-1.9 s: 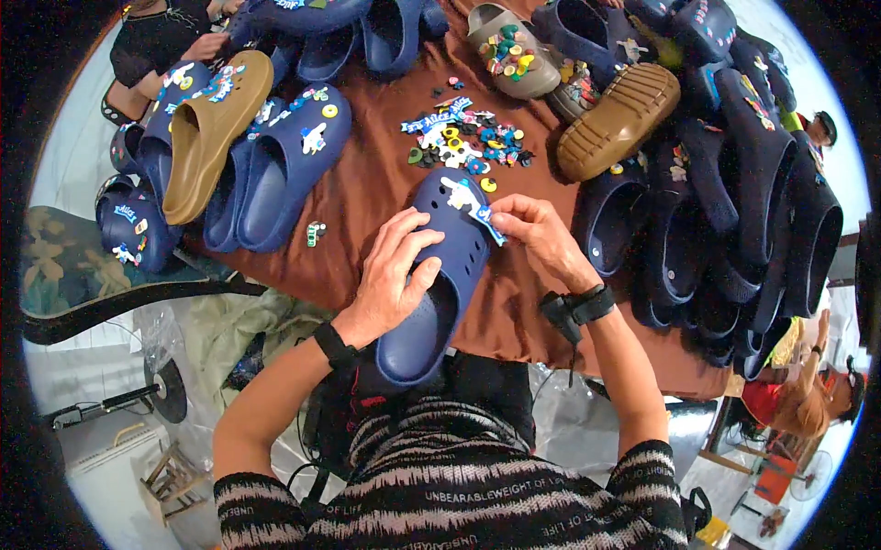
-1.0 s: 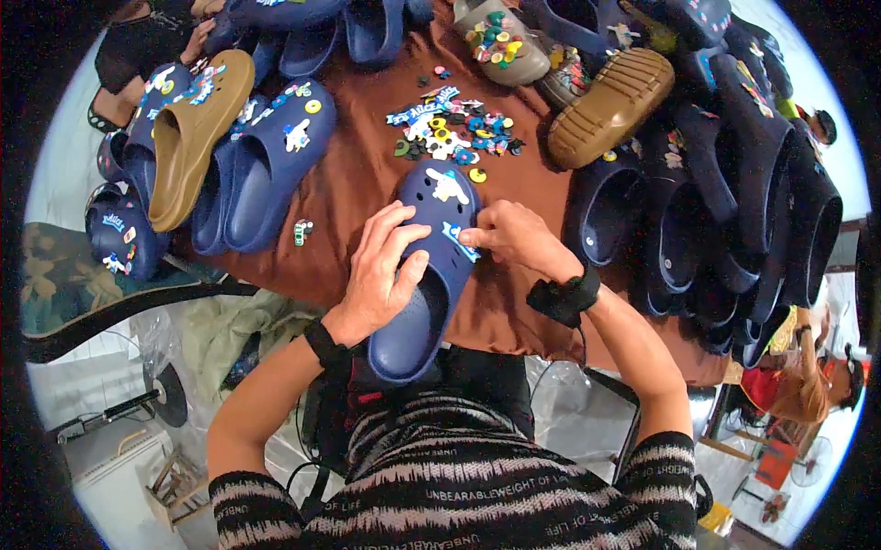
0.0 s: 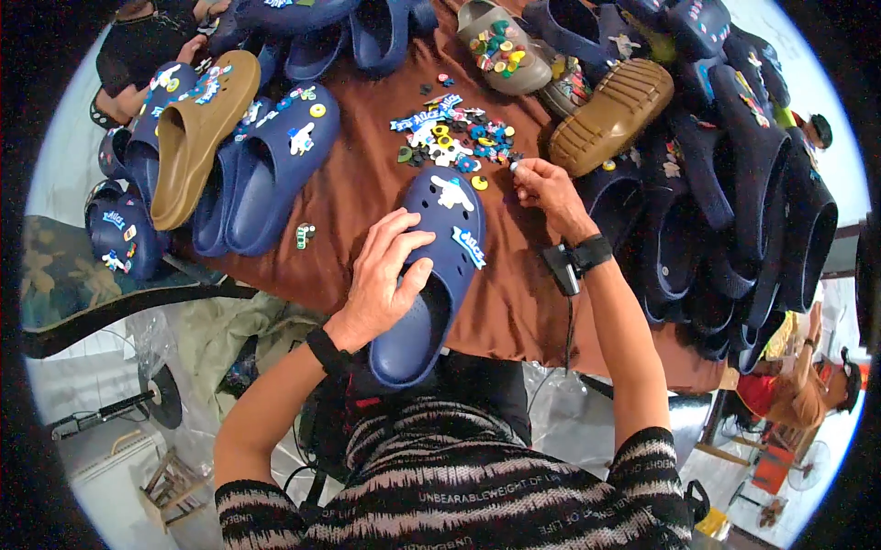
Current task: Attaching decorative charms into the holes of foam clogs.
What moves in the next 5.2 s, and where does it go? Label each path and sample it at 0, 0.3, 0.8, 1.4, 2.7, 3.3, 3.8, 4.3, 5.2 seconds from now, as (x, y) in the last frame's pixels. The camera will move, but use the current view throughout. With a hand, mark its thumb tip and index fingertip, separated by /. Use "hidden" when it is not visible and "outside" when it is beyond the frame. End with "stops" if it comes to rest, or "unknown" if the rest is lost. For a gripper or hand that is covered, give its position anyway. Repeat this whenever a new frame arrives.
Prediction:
small pale blue charm: (515, 166) (497, 201) hidden hidden hidden hidden hidden hidden hidden
right hand: (516, 167)/(514, 174) (499, 204)/(497, 209) (492, 184)/(496, 180) (469, 171)/(471, 151) (473, 208)/(476, 207) (466, 218)/(489, 222) (478, 203)/(486, 225) (439, 186)/(448, 180) (490, 188)/(490, 176)

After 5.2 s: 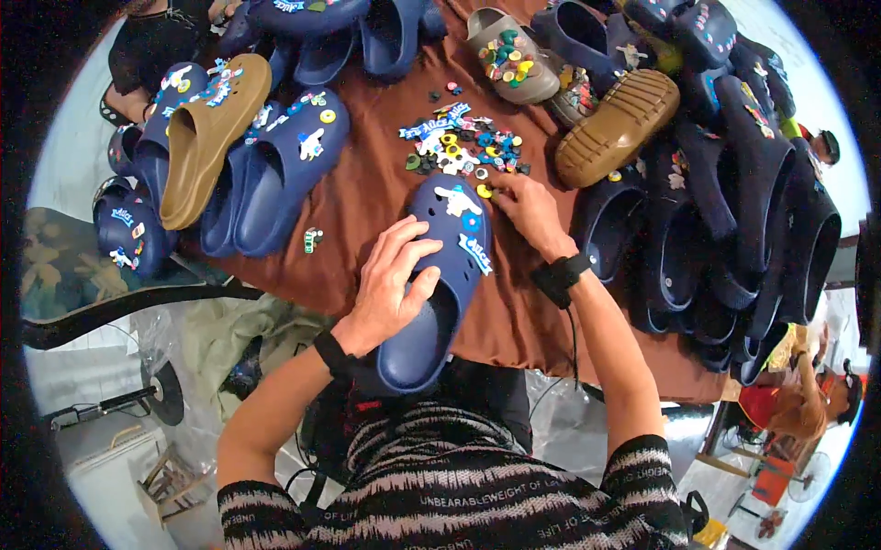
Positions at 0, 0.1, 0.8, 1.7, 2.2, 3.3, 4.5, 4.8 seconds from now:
right hand: (496, 197)/(496, 185) (500, 196)/(498, 185) (438, 204)/(438, 195) (437, 193)/(442, 177) (437, 192)/(443, 181) (441, 185)/(453, 190) (441, 190)/(454, 183) (444, 195)/(448, 183)

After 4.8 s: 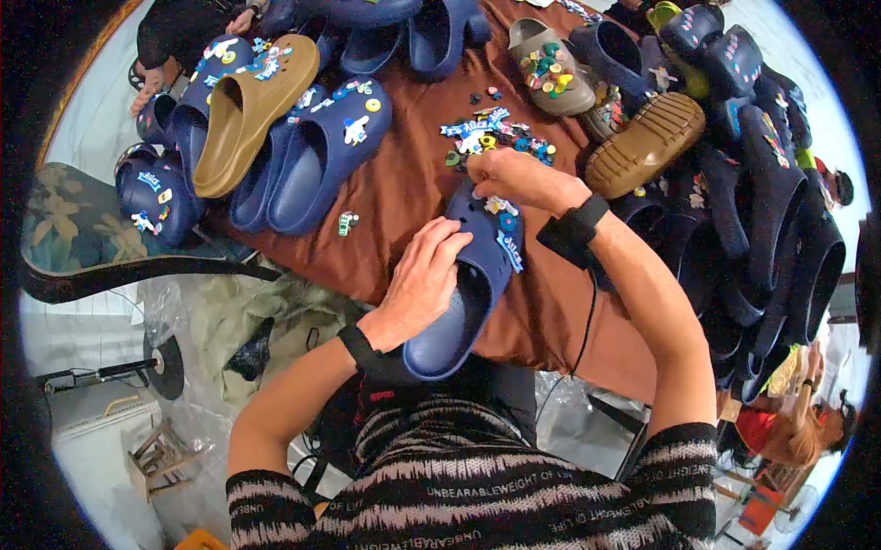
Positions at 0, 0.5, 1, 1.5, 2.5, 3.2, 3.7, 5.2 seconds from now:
blue flower charm: hidden hidden hidden (540, 156) (486, 185) (472, 208) stops
right hand: (479, 193)/(484, 183) (485, 170)/(489, 170) (476, 183)/(487, 179) (538, 163)/(545, 158) (489, 186)/(492, 190) (477, 207)/(492, 195) (469, 210)/(495, 197) (545, 188)/(552, 183)

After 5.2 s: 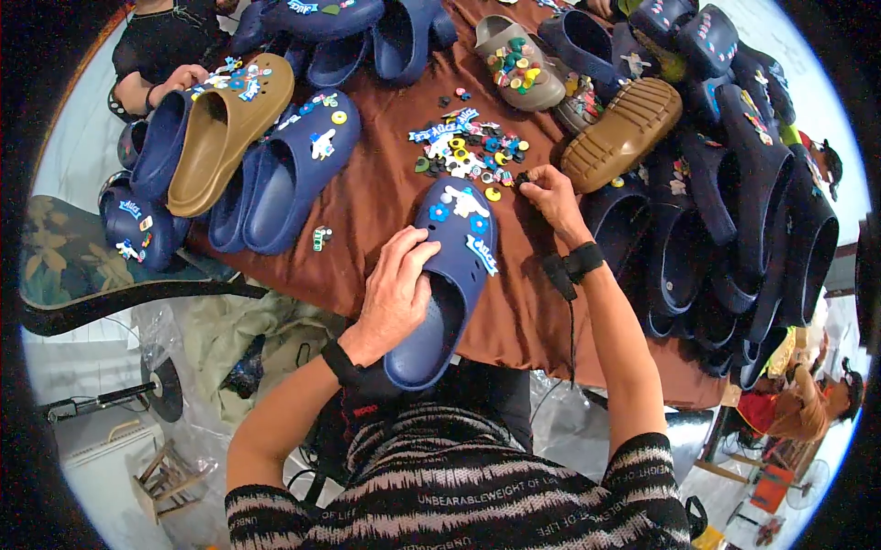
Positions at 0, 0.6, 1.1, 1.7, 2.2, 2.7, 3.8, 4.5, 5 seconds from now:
small blue and white charm: (523, 179) (523, 180) (435, 220) (430, 227) (432, 226) (436, 221) (434, 227) (441, 212) (441, 212)
left hand: (420, 277)/(434, 244) (420, 277)/(434, 243) (422, 276)/(430, 242) (425, 276)/(433, 243) (416, 288)/(414, 243) (411, 288)/(413, 244) (416, 290)/(416, 245) (411, 288)/(411, 243) (407, 287)/(409, 243)
right hand: (520, 186)/(527, 180) (523, 185)/(522, 184) (445, 226)/(445, 218) (450, 229)/(444, 223) (452, 222)/(438, 221) (445, 223)/(450, 219) (455, 245)/(445, 238) (429, 254)/(433, 224) (523, 183)/(519, 179)

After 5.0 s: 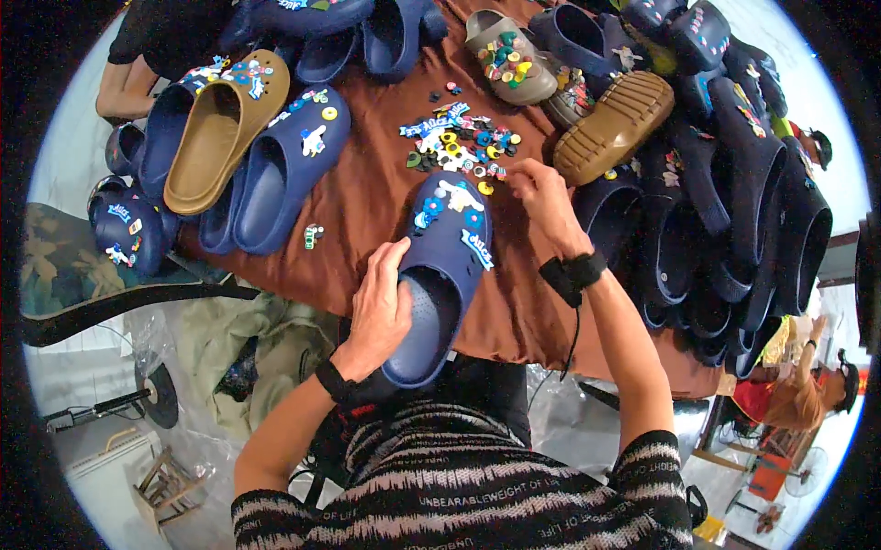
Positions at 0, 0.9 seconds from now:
small round dark-backed charm: (501, 173) (494, 233)
right hand: (514, 176)/(510, 173) (493, 235)/(489, 235)

